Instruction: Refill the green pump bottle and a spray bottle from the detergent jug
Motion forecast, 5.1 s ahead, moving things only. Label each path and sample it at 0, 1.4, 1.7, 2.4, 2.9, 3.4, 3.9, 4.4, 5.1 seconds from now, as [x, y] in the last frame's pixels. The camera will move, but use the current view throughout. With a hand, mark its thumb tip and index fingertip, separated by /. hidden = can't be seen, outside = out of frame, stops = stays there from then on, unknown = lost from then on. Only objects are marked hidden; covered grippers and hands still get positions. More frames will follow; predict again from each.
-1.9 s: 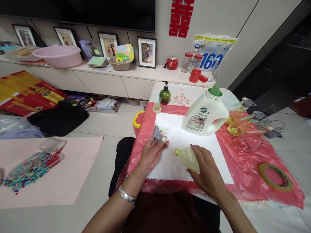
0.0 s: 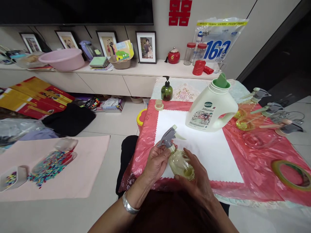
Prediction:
left hand: [172, 150]/[170, 141] [172, 152]/[172, 142] [171, 152]/[170, 144] [170, 149]/[169, 141] [168, 153]/[170, 144] [169, 151]/[171, 147] [172, 152]/[172, 144] [170, 153]/[171, 146] [165, 151]/[173, 146]
right hand: [178, 174]/[184, 150] [184, 180]/[181, 154] [182, 178]/[186, 152] [181, 174]/[187, 151] [182, 178]/[184, 153] [184, 178]/[183, 154] [185, 178]/[183, 153] [184, 180]/[181, 154] [190, 179]/[179, 156]

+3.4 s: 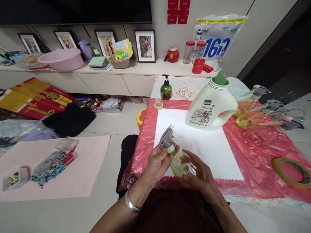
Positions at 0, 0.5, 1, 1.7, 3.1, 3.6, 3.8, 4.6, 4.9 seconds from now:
left hand: [168, 149]/[170, 146] [171, 150]/[171, 142] [169, 151]/[170, 144] [165, 149]/[172, 144] [170, 152]/[168, 143] [171, 148]/[170, 139] stops
right hand: [183, 176]/[182, 152] [184, 176]/[183, 151] [184, 178]/[180, 152] [189, 177]/[179, 154] [195, 155]/[182, 154] [193, 155]/[183, 152] [194, 157]/[184, 152] [191, 154]/[177, 158] [194, 154]/[182, 152]

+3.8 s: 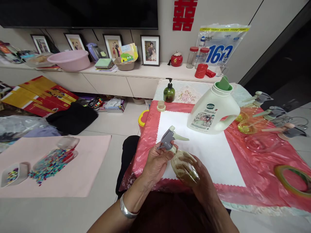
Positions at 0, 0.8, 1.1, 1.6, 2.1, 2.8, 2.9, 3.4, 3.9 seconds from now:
pale yellow clear spray bottle: [185, 167] [185, 170] [185, 166] [175, 164] [170, 160] [177, 98] [179, 95] [178, 94] [177, 93]
grey spray head with pale green trigger: [168, 138] [171, 139] [169, 136] [167, 134] [170, 143] [184, 84] [185, 83] [183, 83] [180, 83]
left hand: [176, 153]/[172, 143] [175, 153]/[174, 144] [177, 151]/[172, 142] [169, 147]/[170, 142] [166, 150]/[168, 142] [164, 152]/[167, 148] [164, 151]/[168, 148] unknown
right hand: [196, 160]/[186, 154] [193, 156]/[179, 160] [196, 157]/[184, 155] [191, 160]/[184, 150] unknown

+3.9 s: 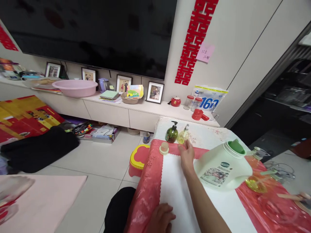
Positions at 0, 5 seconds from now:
right hand: [180, 142]/[185, 138] [274, 218]/[285, 192]

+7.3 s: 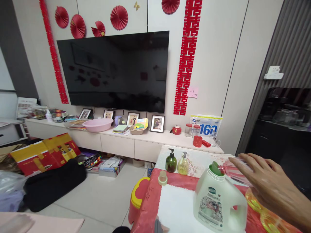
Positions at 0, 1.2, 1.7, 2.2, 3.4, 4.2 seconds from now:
pink clear spray bottle: [236, 172] [235, 169] [234, 168] [234, 164] [238, 165] outside
grey spray head with pink trigger: [159, 227] outside outside outside [158, 227] [147, 198]
left hand: [150, 180]/[157, 185] [160, 222]/[160, 209] [161, 222]/[162, 210] [153, 183]/[156, 182] [148, 200]/[152, 195] [153, 205]/[152, 198]
right hand: [254, 174]/[232, 161] [253, 172]/[229, 159] [255, 169]/[228, 160] [252, 166]/[224, 158] [261, 173]/[235, 157] outside/[221, 230]

